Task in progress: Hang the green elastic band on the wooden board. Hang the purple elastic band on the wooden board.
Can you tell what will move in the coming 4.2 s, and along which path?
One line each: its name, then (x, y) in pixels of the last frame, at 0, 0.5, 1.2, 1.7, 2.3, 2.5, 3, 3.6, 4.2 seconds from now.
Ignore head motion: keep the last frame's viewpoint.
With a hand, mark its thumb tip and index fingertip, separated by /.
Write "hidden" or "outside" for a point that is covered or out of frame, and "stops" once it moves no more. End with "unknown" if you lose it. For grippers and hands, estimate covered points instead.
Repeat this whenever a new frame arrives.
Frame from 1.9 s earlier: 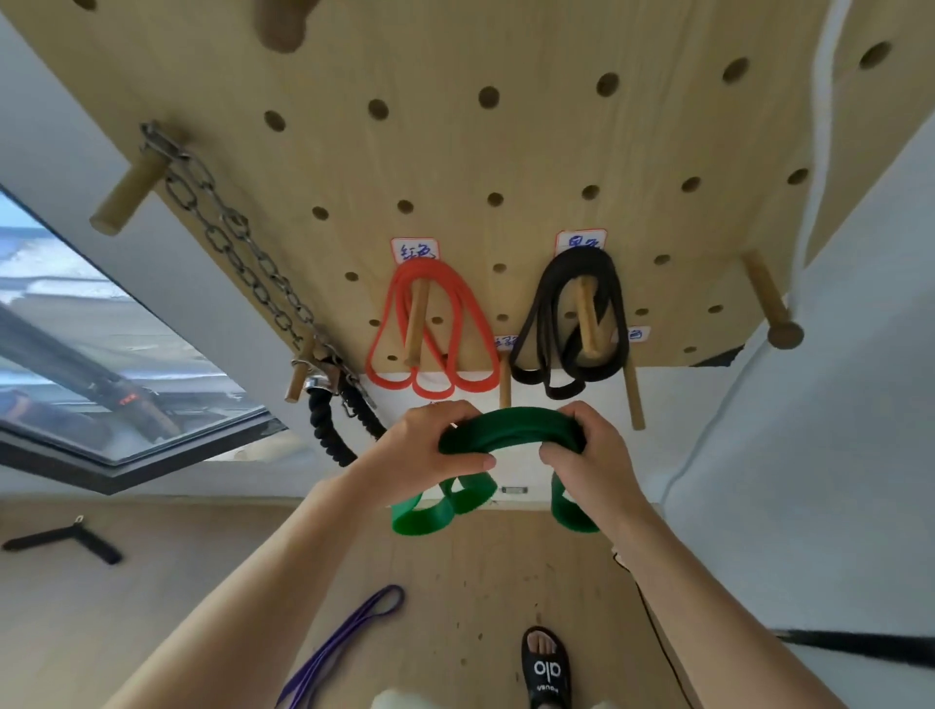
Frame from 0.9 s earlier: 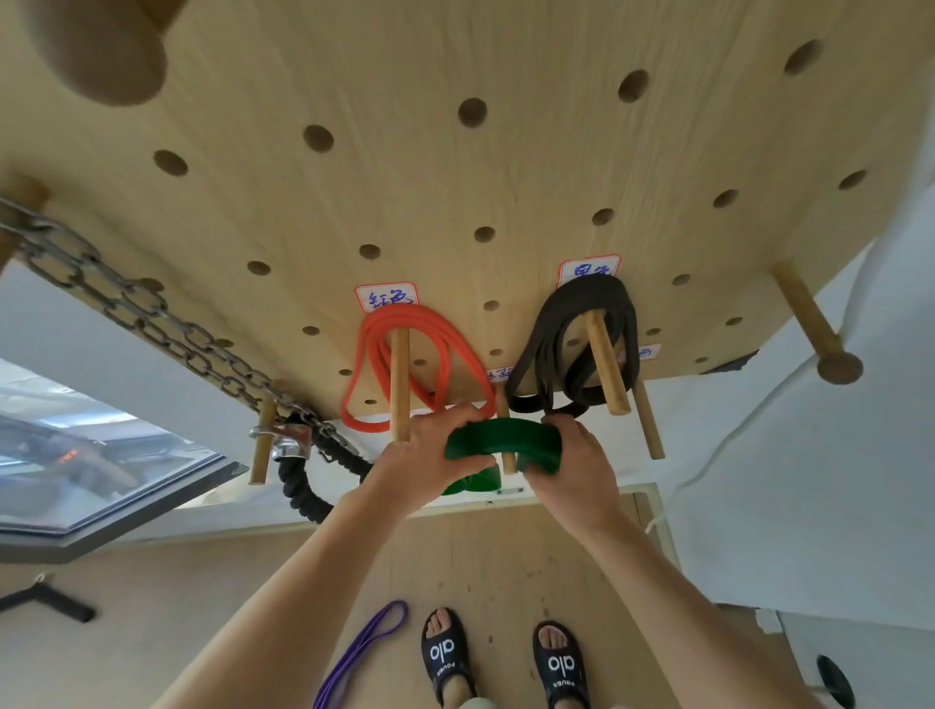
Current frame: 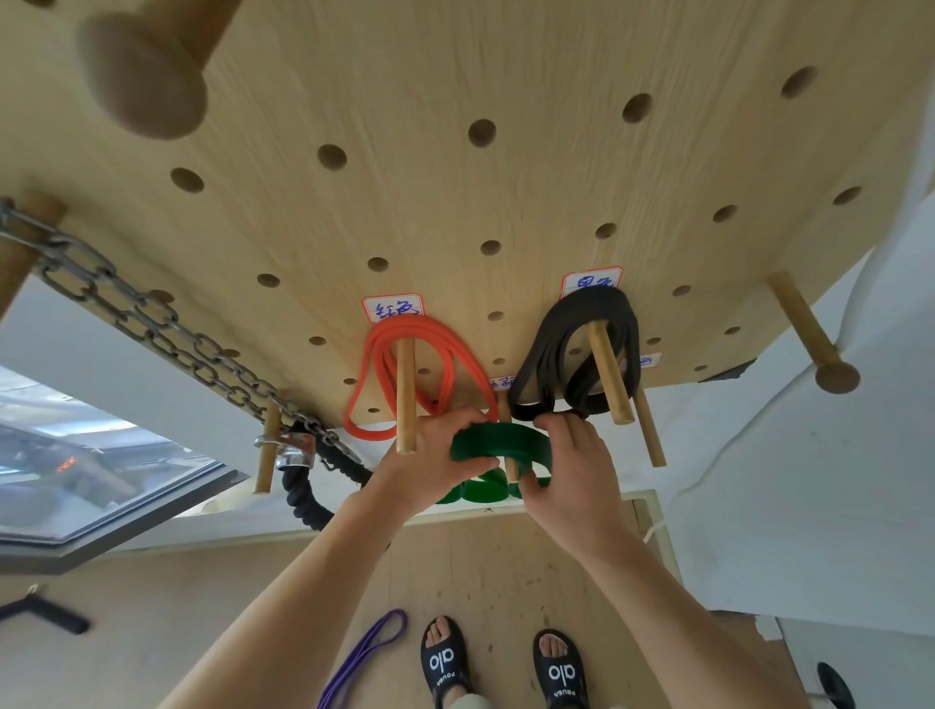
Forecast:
green elastic band: (501, 441) (505, 425) (512, 425) (512, 423) (512, 420) (523, 421) (513, 412) (488, 424) (488, 424)
left hand: (491, 459)/(487, 428) (499, 437)/(486, 411) (481, 441)/(476, 426) (484, 436)/(479, 420) (483, 445)/(476, 422) (475, 456)/(487, 424) (468, 472)/(501, 437) (391, 623)/(404, 576) outside
right hand: (517, 471)/(530, 432) (535, 445)/(540, 425) (528, 440)/(532, 425) (525, 442)/(528, 428) (532, 453)/(542, 429) (552, 472)/(555, 446) (542, 465)/(541, 428) (487, 567)/(489, 558) (367, 689)/(357, 654)

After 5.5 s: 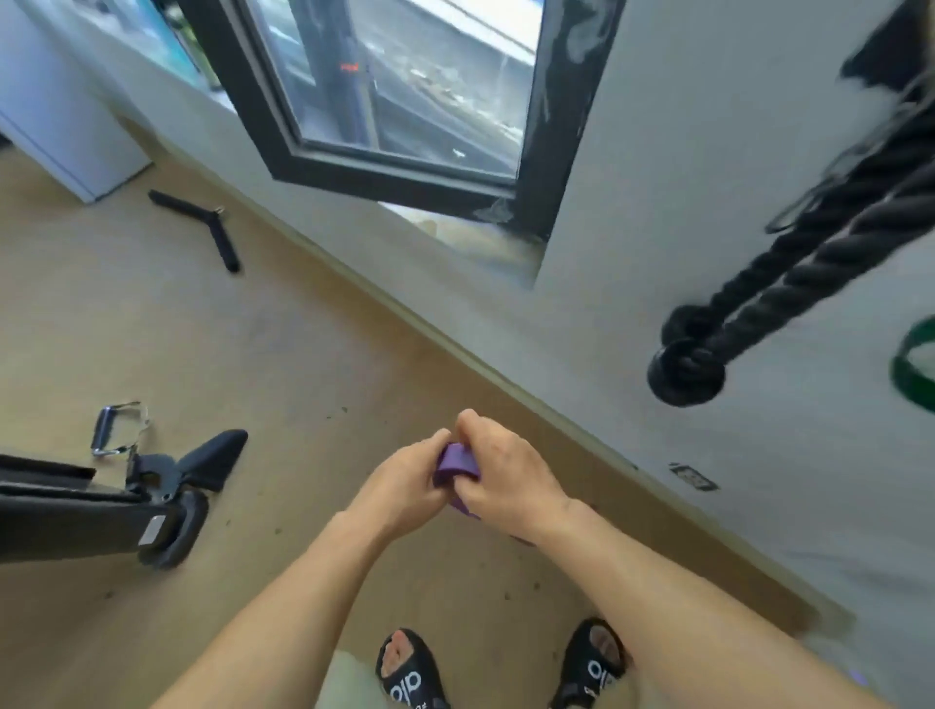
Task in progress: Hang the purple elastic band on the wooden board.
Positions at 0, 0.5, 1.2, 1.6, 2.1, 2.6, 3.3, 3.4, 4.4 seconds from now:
left hand: (451, 482)/(450, 467) outside unknown
right hand: (461, 478)/(463, 448) outside unknown

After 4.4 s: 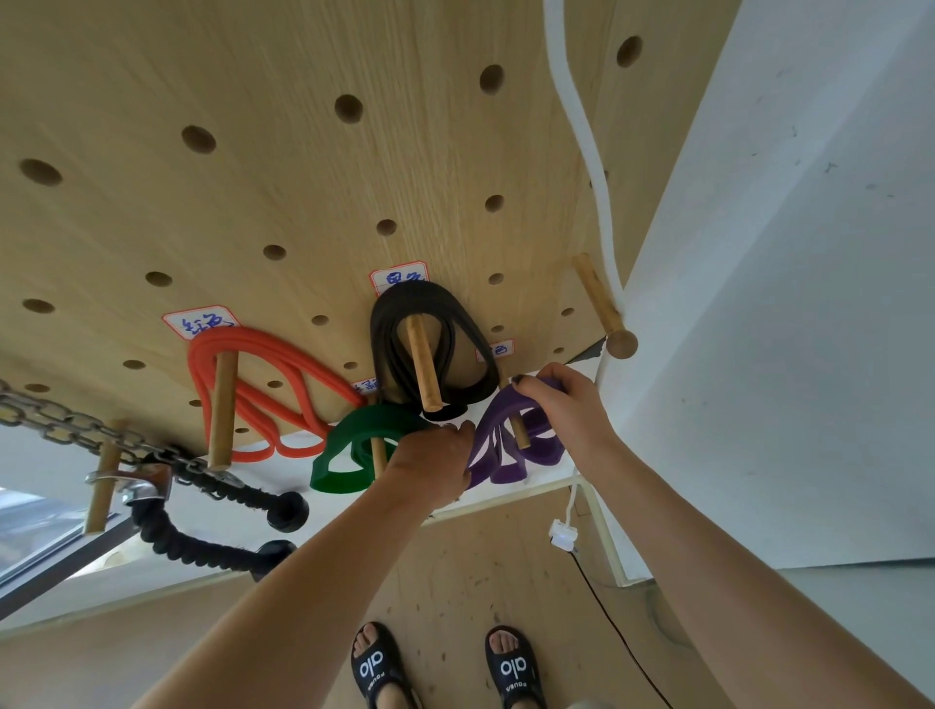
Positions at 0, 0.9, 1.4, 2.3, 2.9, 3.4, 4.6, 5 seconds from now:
purple elastic band: (511, 417) (508, 425) (507, 417) (516, 408) (513, 404) (509, 397) (504, 400) (499, 397)
left hand: (468, 461)/(463, 438) (445, 480)/(472, 446) (456, 451)/(455, 439) (507, 403)/(484, 388) (504, 390)/(484, 379) (510, 398)/(482, 389) (494, 406)/(482, 387) (524, 435)/(520, 455)
right hand: (516, 384)/(529, 394) (509, 391)/(521, 396) (510, 384)/(520, 394) (522, 377)/(517, 390) (523, 371)/(514, 381) (532, 385)/(527, 370) (518, 399)/(527, 382) (527, 409)/(512, 372)

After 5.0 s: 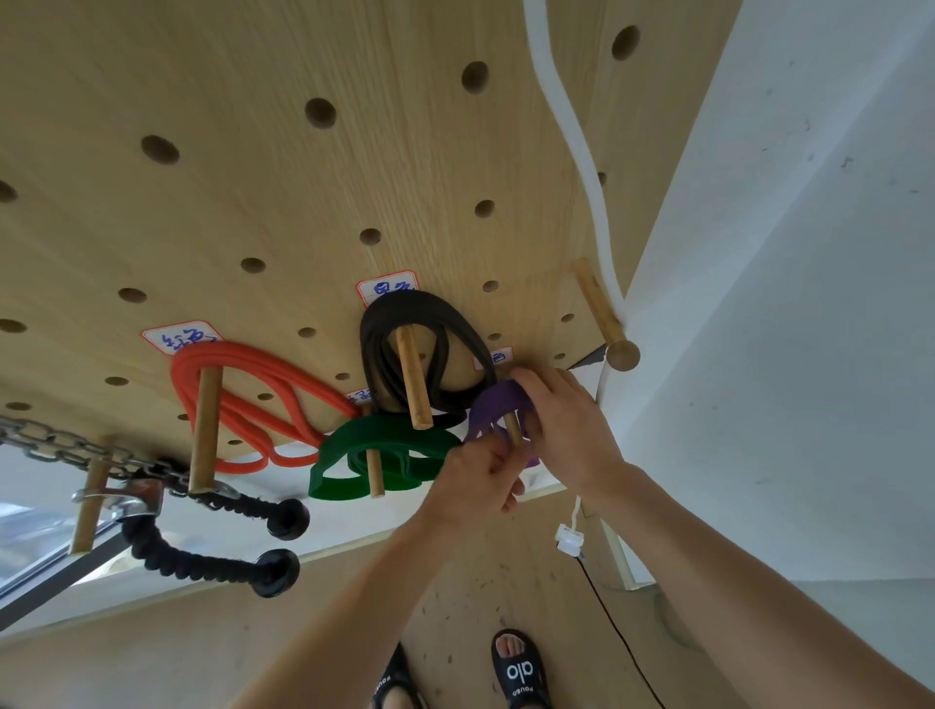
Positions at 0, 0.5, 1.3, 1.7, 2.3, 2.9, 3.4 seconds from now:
left hand: (524, 446)/(520, 466) (520, 456)/(520, 472) (481, 451)/(463, 451) (475, 419)/(478, 398) (486, 416)/(478, 392) (493, 409)/(483, 398) (472, 422)/(477, 391)
right hand: (527, 418)/(511, 380) (516, 413)/(505, 383) (510, 442)/(512, 380) (506, 416)/(499, 378) (510, 409)/(500, 386) (510, 408)/(499, 379) (546, 411)/(532, 369)

